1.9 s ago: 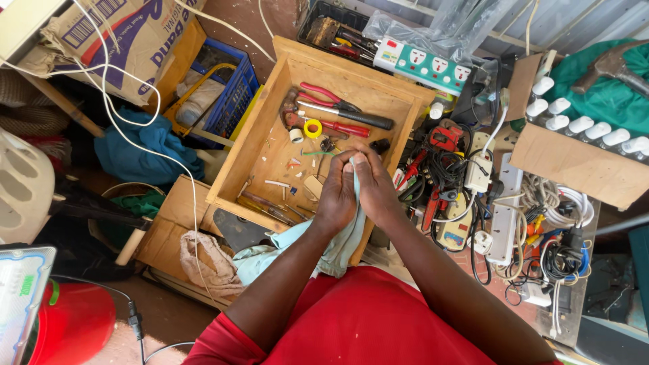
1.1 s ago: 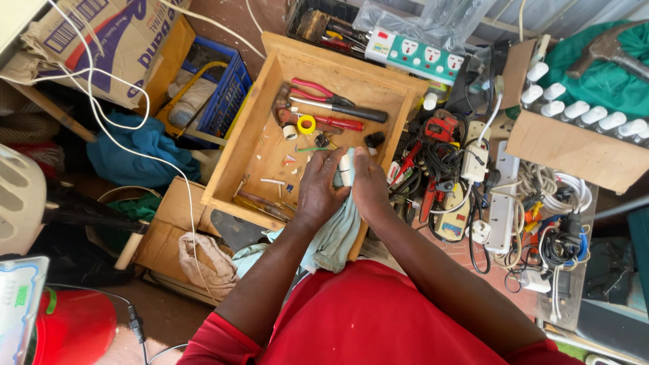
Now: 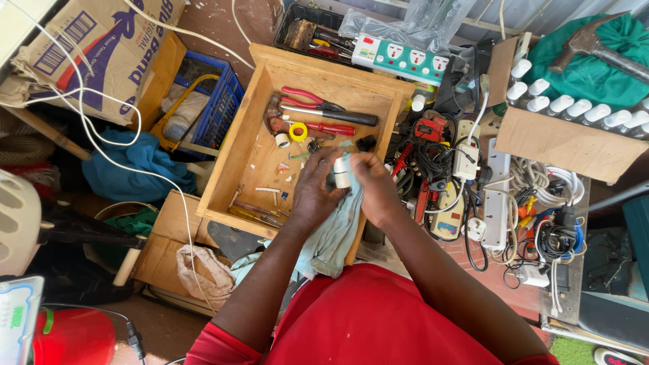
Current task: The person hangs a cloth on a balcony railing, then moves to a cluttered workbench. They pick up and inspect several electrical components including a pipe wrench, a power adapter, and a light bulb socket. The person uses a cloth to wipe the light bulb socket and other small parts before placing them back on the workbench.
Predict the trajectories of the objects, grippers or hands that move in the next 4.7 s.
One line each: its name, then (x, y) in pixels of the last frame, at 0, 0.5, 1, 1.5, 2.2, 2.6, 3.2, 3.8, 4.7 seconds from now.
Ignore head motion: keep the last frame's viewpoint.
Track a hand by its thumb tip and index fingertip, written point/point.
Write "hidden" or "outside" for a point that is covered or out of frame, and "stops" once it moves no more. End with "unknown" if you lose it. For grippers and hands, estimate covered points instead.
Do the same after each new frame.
cream light bulb socket: (342, 173) (348, 182) (344, 178) (342, 156) (337, 164) (333, 159) (327, 167) (333, 162) (320, 167)
left hand: (345, 193)/(342, 151) (347, 200)/(349, 159) (349, 198)/(347, 156) (343, 179)/(326, 146) (330, 163)/(328, 150) (328, 165)/(323, 147) (331, 173)/(324, 155) (329, 173)/(322, 152) (305, 147)/(316, 171)
right hand: (354, 161)/(350, 162) (357, 150)/(351, 159) (352, 152)/(346, 157) (357, 157)/(364, 151) (352, 153)/(346, 150) (355, 156)/(348, 145) (338, 160)/(333, 149) (365, 148)/(350, 150) (319, 169)/(328, 149)

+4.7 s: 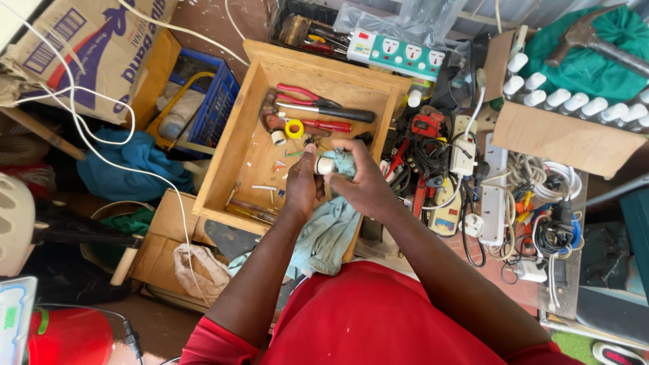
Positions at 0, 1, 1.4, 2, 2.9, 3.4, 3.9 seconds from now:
cream light bulb socket: (324, 165) (343, 167) (332, 172) (333, 167) (334, 171) (339, 169) (343, 176)
left hand: (308, 145)/(320, 169) (291, 144)/(317, 164) (295, 145)/(321, 168) (322, 155)/(327, 167) (321, 157)/(327, 170) (328, 163)/(331, 164) (344, 172)/(338, 159)
right hand: (324, 168)/(333, 147) (341, 175)/(343, 157) (330, 184)/(339, 160) (335, 179)/(339, 159) (336, 179)/(341, 163) (349, 157)/(355, 189) (359, 155)/(349, 169)

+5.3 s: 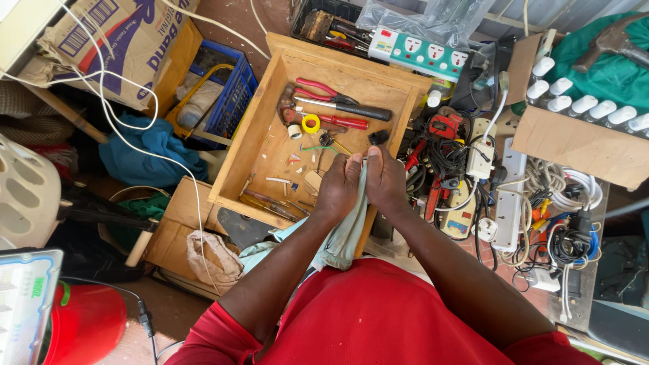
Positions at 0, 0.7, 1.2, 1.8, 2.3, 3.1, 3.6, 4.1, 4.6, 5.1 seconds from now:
light blue cloth: (343, 233) (344, 236) (341, 234) (343, 229) (336, 225) (336, 225) (334, 219) (339, 229) (343, 222) (337, 221)
cream light bulb socket: hidden (361, 179) (344, 169) (352, 170) (347, 164) (349, 161) (336, 167) hidden hidden hidden
left hand: (357, 159)/(353, 165) (368, 185)/(361, 164) (352, 168)/(348, 161) (356, 178)/(347, 156) (344, 165)/(342, 159) (343, 163)/(338, 152) (343, 168)/(344, 156) (357, 174)/(350, 150) (343, 170)/(352, 163) (332, 163)/(337, 154)
right hand: (372, 150)/(366, 157) (373, 154)/(361, 169) (363, 154)/(364, 155) (378, 151)/(366, 154) (356, 164)/(360, 166) (372, 153)/(361, 161) (349, 162)/(356, 145) (375, 158)/(361, 157) (362, 159)/(358, 162) (352, 170)/(347, 161)

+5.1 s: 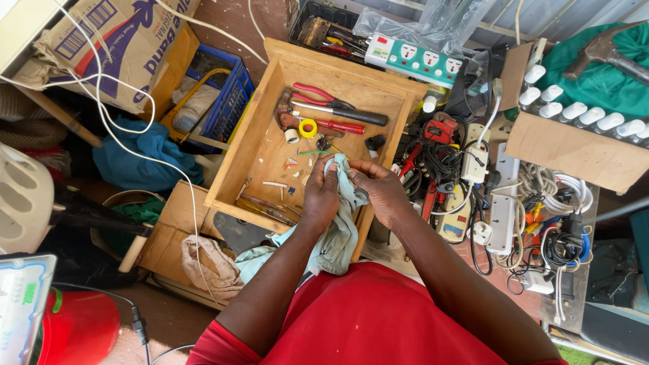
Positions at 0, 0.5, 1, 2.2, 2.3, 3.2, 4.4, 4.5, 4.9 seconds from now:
light blue cloth: (338, 223) (332, 222) (330, 221) (333, 226) (332, 235) (336, 216) (420, 218) (444, 218) (450, 203)
cream light bulb socket: hidden (344, 162) (350, 166) (355, 151) (355, 150) (368, 157) (538, 195) (540, 195) (526, 200)
left hand: (336, 165)/(341, 157) (330, 154)/(338, 155) (345, 150)/(346, 153) (353, 144)/(343, 145) (354, 149)/(355, 143) (344, 139)/(360, 141) (476, 142)/(475, 158) (505, 126)/(508, 143) (482, 152)/(466, 148)
right hand: (354, 173)/(350, 164) (359, 163)/(351, 164) (357, 162)/(349, 157) (362, 152)/(367, 155) (364, 144)/(368, 149) (386, 145)/(372, 155) (532, 208)/(556, 197) (532, 209)/(556, 198) (521, 210)/(546, 199)

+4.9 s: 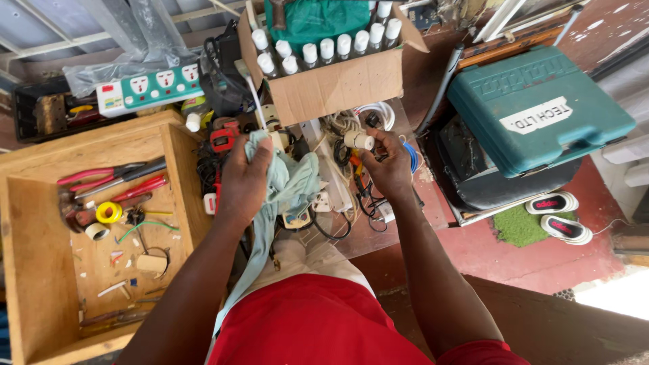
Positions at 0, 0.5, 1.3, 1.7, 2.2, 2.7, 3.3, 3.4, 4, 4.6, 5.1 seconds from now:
light blue cloth: (284, 188) (276, 201) (240, 206) (292, 200) (273, 213) (260, 210) (284, 195) (283, 196) (269, 196) (269, 196) (285, 190)
cream light bulb socket: (359, 141) (312, 179) (329, 186) (325, 190) (326, 189) (320, 194) (321, 188) (321, 189) (308, 199) (302, 199) (252, 198)
left hand: (262, 140)/(266, 142) (279, 185)/(276, 175) (253, 201)/(239, 171) (314, 253)/(314, 253) (283, 196)/(276, 193) (270, 205)/(264, 193) (310, 237)/(310, 231) (307, 236)/(306, 231) (281, 199)/(281, 191) (294, 196)/(304, 192) (244, 206)/(254, 187)
right hand: (362, 149)/(370, 130) (312, 189)/(309, 169) (325, 186)/(319, 175) (324, 200)/(318, 183) (321, 200)/(317, 178) (315, 205)/(311, 184) (316, 197)/(316, 183) (318, 196)/(318, 184) (314, 202)/(303, 188) (304, 188)/(298, 193) (303, 194)/(301, 192)

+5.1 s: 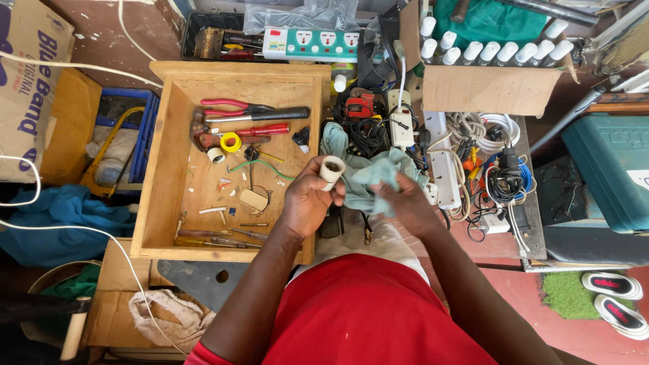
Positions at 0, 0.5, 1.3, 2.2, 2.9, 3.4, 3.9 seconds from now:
cream light bulb socket: (331, 171) (335, 171) (154, 216) hidden (287, 143) (422, 119) (541, 131)
beige rag: (167, 318) (167, 318) (167, 318) (140, 253) (312, 135) (484, 139) (572, 164)
left hand: (322, 178)/(335, 161) (333, 173)/(335, 154) (173, 214)/(158, 209) (130, 239)/(117, 226) (301, 151)/(296, 130) (449, 142)/(437, 130) (567, 148)/(562, 134)
right hand: (378, 184)/(372, 180) (374, 155)/(373, 157) (308, 146)/(306, 123) (258, 182)/(254, 167) (355, 119)/(345, 104) (587, 133)/(574, 122) (579, 134)/(562, 112)

